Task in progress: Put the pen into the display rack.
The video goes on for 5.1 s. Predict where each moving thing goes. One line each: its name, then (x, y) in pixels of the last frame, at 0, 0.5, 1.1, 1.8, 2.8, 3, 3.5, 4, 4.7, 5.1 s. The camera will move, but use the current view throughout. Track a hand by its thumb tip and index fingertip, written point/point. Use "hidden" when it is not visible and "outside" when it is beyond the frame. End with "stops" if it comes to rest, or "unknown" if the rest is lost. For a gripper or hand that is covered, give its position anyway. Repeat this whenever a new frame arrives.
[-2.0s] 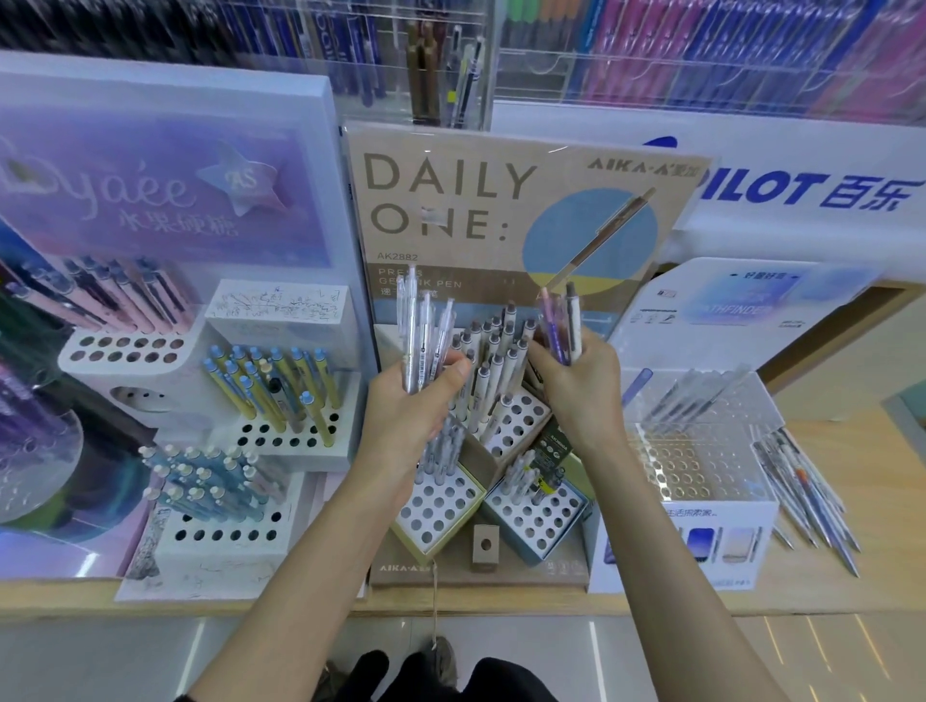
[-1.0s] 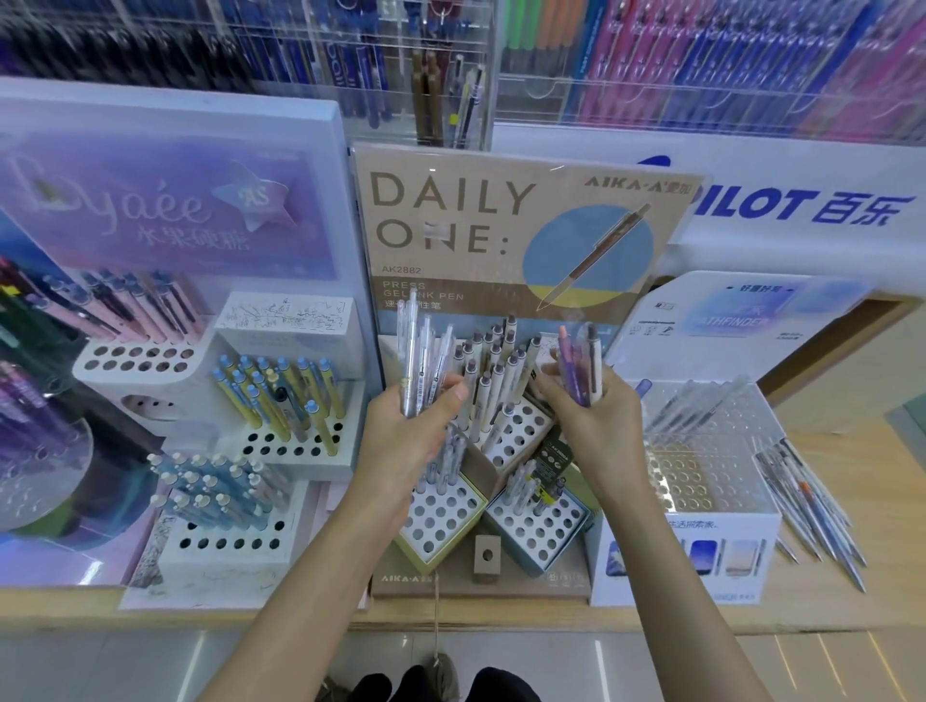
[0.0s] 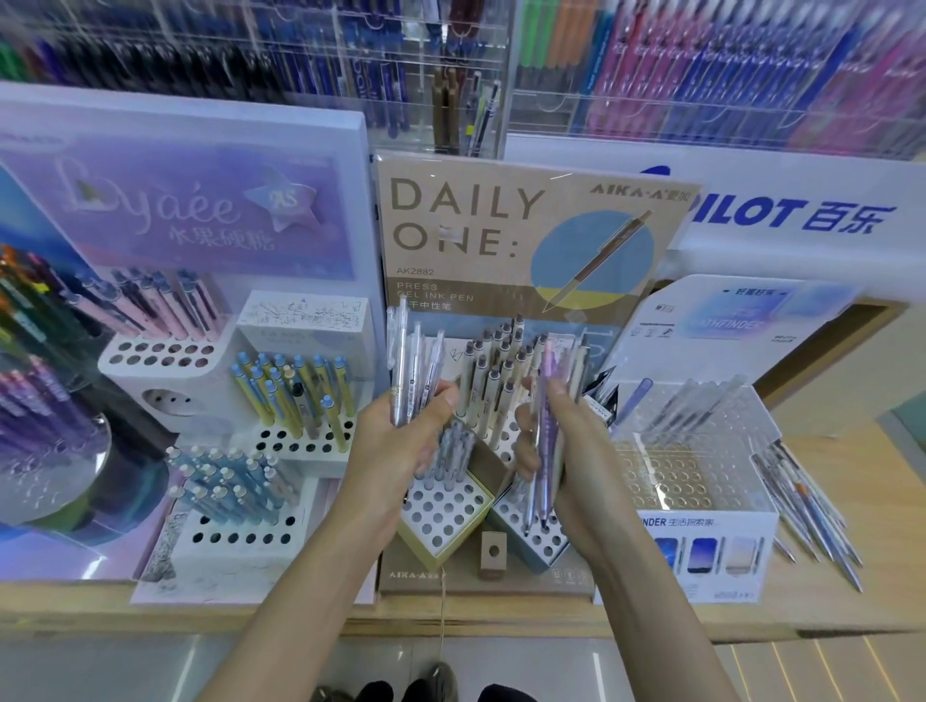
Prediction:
bunch of clear pens: (411, 385) (412, 406) (407, 405) (429, 407) (397, 405) (395, 404) (394, 405) (338, 403) outside outside
purple pen with pink top: (547, 427) (484, 422) (447, 409) (461, 411) (426, 396) (423, 392) (423, 391) (376, 388) (23, 417) outside
white gel pen: (564, 420) (521, 412) (479, 423) (558, 409) (524, 403) (523, 389) (527, 383) hidden hidden hidden
left hand: (455, 389)/(452, 387) (489, 434)/(463, 406) (461, 427)/(463, 405) (474, 432)/(478, 427) (437, 416)/(450, 428) (434, 412)/(444, 424) (435, 412)/(442, 422) (385, 413)/(396, 419) (35, 457)/(77, 443) outside
right hand: (542, 380)/(518, 388) (493, 373)/(474, 373) (472, 371)/(437, 357) (569, 365)/(526, 394) (507, 413)/(526, 420) (508, 412)/(517, 414) (510, 412)/(514, 415) (390, 361)/(403, 364) outside/(40, 341) outside

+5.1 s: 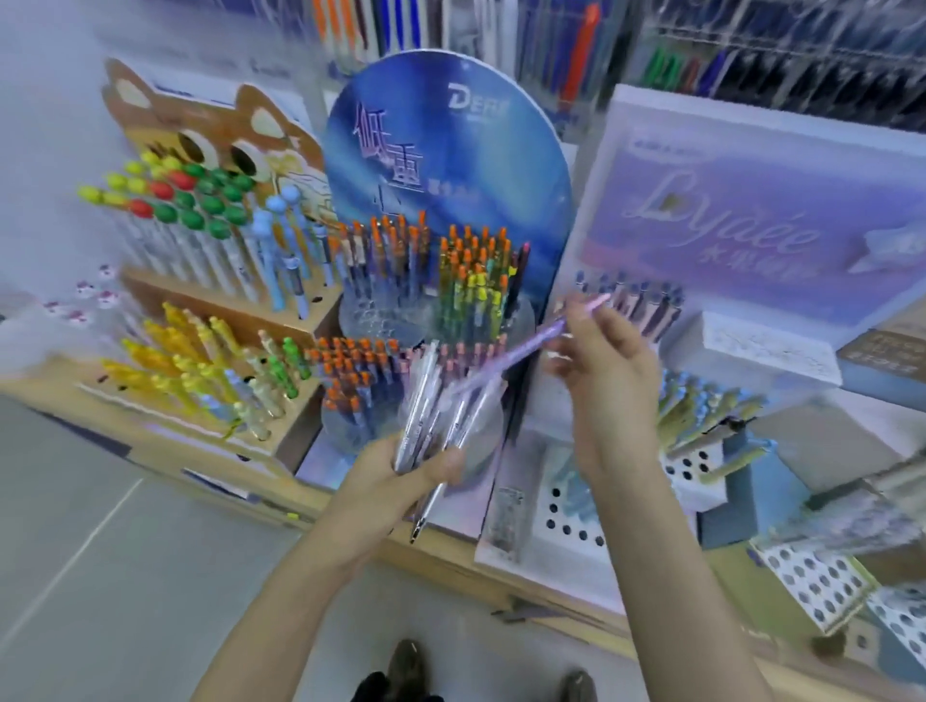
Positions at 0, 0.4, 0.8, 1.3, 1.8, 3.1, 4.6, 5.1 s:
bunch of clear pens: (428, 427) (343, 414) (349, 410) (342, 405) (383, 411) (781, 509) (760, 530) (762, 532)
purple pen with pink top: (524, 349) (493, 388) (464, 385) (470, 390) hidden hidden hidden hidden
clear gel pen: hidden hidden hidden hidden (433, 419) (890, 568) (857, 551) (847, 555)
left hand: (462, 446)/(454, 473) (380, 427)/(383, 433) (376, 417)/(385, 416) (372, 411)/(381, 405) (412, 421)/(421, 430) (818, 523)/(823, 524) (814, 548)/(798, 539) (779, 527)/(779, 541)
right hand: (568, 308)/(564, 315) (497, 384)/(494, 377) (464, 382)/(468, 368) (466, 386)/(477, 376) (464, 380)/(460, 385) (865, 557)/(863, 557) (857, 566)/(850, 532) (845, 563)/(836, 540)

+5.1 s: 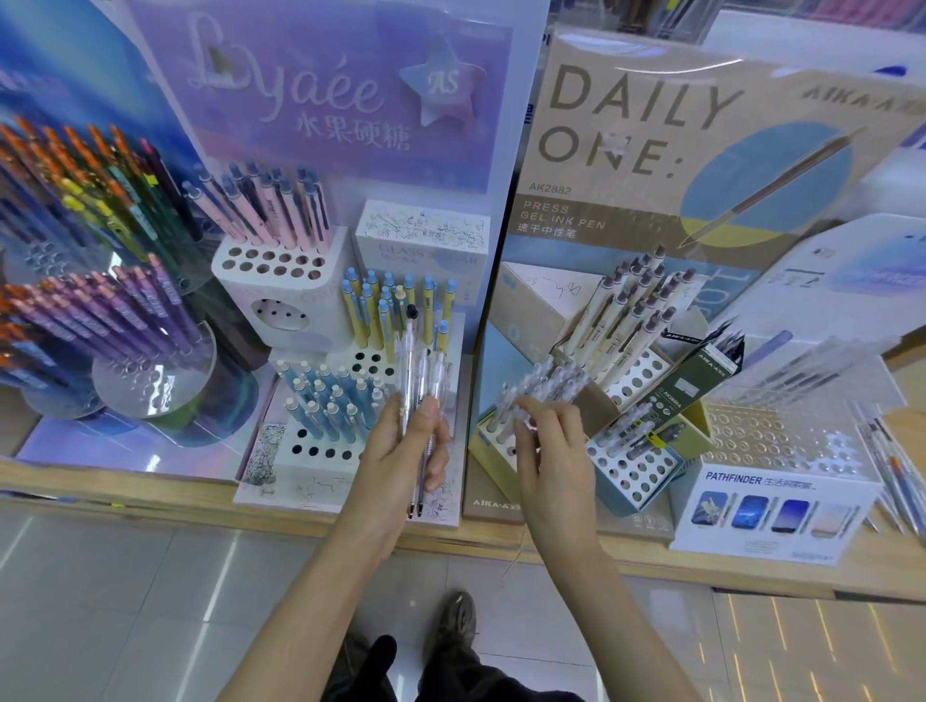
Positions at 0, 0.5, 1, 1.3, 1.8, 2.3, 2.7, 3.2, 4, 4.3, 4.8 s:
bunch of clear pens: (421, 408) (455, 402) (473, 397) (461, 394) (453, 394) (452, 395) (466, 392) (474, 385) (459, 393) (475, 395) hidden
clear gel pen: hidden (488, 403) (603, 421) (588, 405) (545, 416) (544, 413) hidden hidden hidden hidden hidden
clear gel pen: hidden hidden hidden hidden hidden hidden (509, 434) (587, 419) (541, 435) (537, 430) hidden
left hand: (433, 400)/(442, 414) (479, 409)/(488, 416) (497, 406)/(502, 402) (482, 398)/(485, 397) (488, 411)/(478, 415) (491, 411)/(476, 411) (511, 414)/(492, 412) (468, 391)/(492, 392) (468, 402)/(470, 409) (483, 408)/(481, 406) (512, 431)/(510, 421)
right hand: (521, 423)/(516, 404) (499, 405)/(504, 396) (617, 405)/(632, 387) (584, 408)/(592, 388) (549, 423)/(554, 405) (546, 419)/(552, 407) (517, 439)/(516, 406) (566, 432)/(568, 420) (529, 446)/(531, 445) (536, 432)/(537, 429) (567, 439)/(566, 417)

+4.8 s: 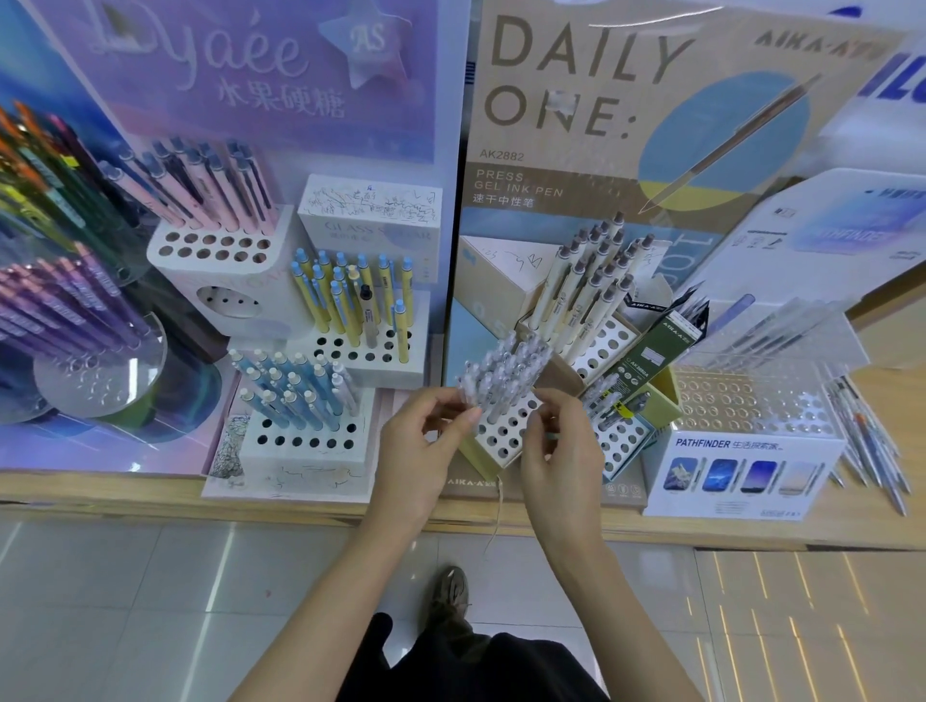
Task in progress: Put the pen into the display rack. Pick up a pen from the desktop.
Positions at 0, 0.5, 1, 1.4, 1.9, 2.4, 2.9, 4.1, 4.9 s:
clear gel pen: (457, 408) (470, 412) (478, 417) (481, 412) hidden hidden hidden hidden hidden
left hand: (476, 410)/(474, 399) (480, 418)/(467, 405) (491, 423)/(480, 418) (491, 424)/(479, 425) (470, 404)/(487, 356) (578, 493)/(595, 480) (825, 506)/(831, 490) (822, 432)/(804, 444) (868, 422)/(828, 408)
right hand: (533, 414)/(530, 393) (527, 436)/(527, 418) (498, 472)/(527, 430) (507, 448)/(538, 415) (500, 423)/(505, 383) (672, 507)/(664, 481) outside (877, 414)/(892, 394) (859, 410)/(841, 413)

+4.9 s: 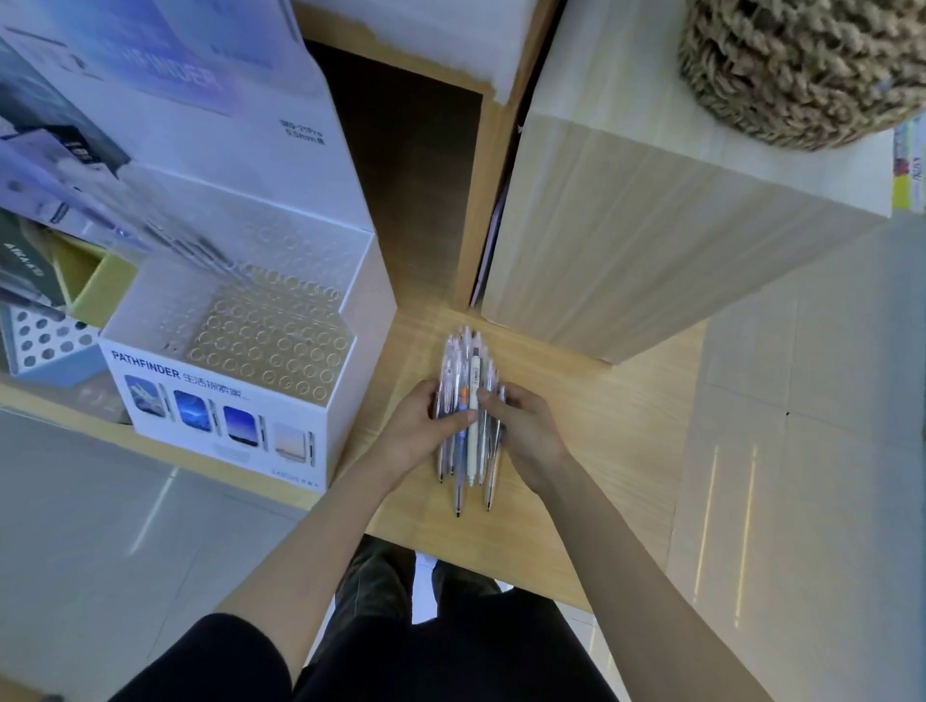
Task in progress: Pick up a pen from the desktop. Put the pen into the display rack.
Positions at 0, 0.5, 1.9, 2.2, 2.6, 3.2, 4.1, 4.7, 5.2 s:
bunch of assorted pens: (467, 412) (451, 411) outside outside outside outside outside outside outside
small bunch of clear pens: hidden hidden (128, 443) outside outside outside outside outside outside
white gel pen: hidden hidden (35, 466) outside outside outside outside outside outside
left hand: (476, 410)/(462, 383) (467, 404)/(472, 382) outside/(17, 483) outside outside outside outside outside outside
right hand: (478, 394)/(467, 392) (471, 386)/(449, 386) (35, 402)/(36, 415) outside outside outside outside outside outside

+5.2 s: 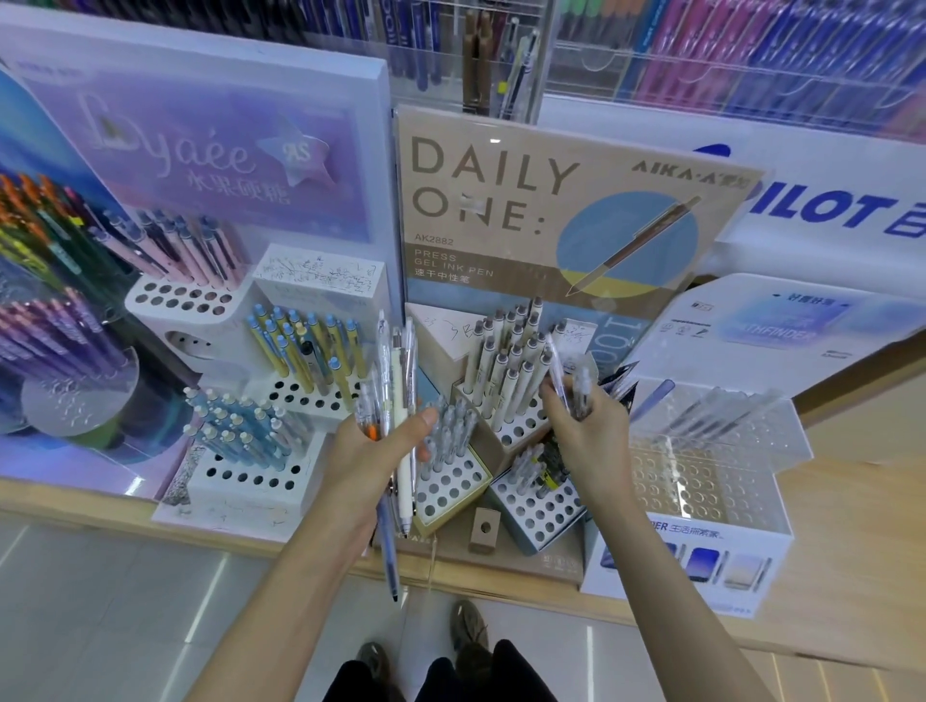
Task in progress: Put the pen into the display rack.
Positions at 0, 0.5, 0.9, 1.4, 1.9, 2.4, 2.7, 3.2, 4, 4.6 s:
bunch of assorted pens: (386, 431) (416, 434) (394, 441) (417, 432) (440, 429) (430, 419) (429, 417) (419, 413) (312, 471) (303, 466)
small bunch of clear pens: (570, 388) (526, 397) (488, 404) (533, 398) (630, 350) (585, 355) (570, 359) (600, 403) (479, 465) (453, 482)
white gel pen: (402, 441) (425, 449) (410, 452) (458, 430) (563, 378) (544, 372) (538, 375) (547, 373) hidden hidden
left hand: (431, 413)/(423, 410) (465, 419)/(462, 410) (460, 446)/(450, 396) (473, 436)/(459, 408) (472, 401)/(475, 422) (462, 393)/(465, 417) (463, 391)/(470, 412) (459, 399)/(465, 407) (351, 458)/(346, 464) (345, 454)/(342, 464)
right hand: (545, 389)/(558, 423) (469, 378)/(474, 399) (426, 397)/(446, 409) (478, 371)/(500, 400) (588, 343)/(605, 385) (552, 359)/(567, 381) (543, 365)/(560, 383) (598, 342)/(564, 370) (459, 460)/(470, 447) (437, 489)/(430, 477)

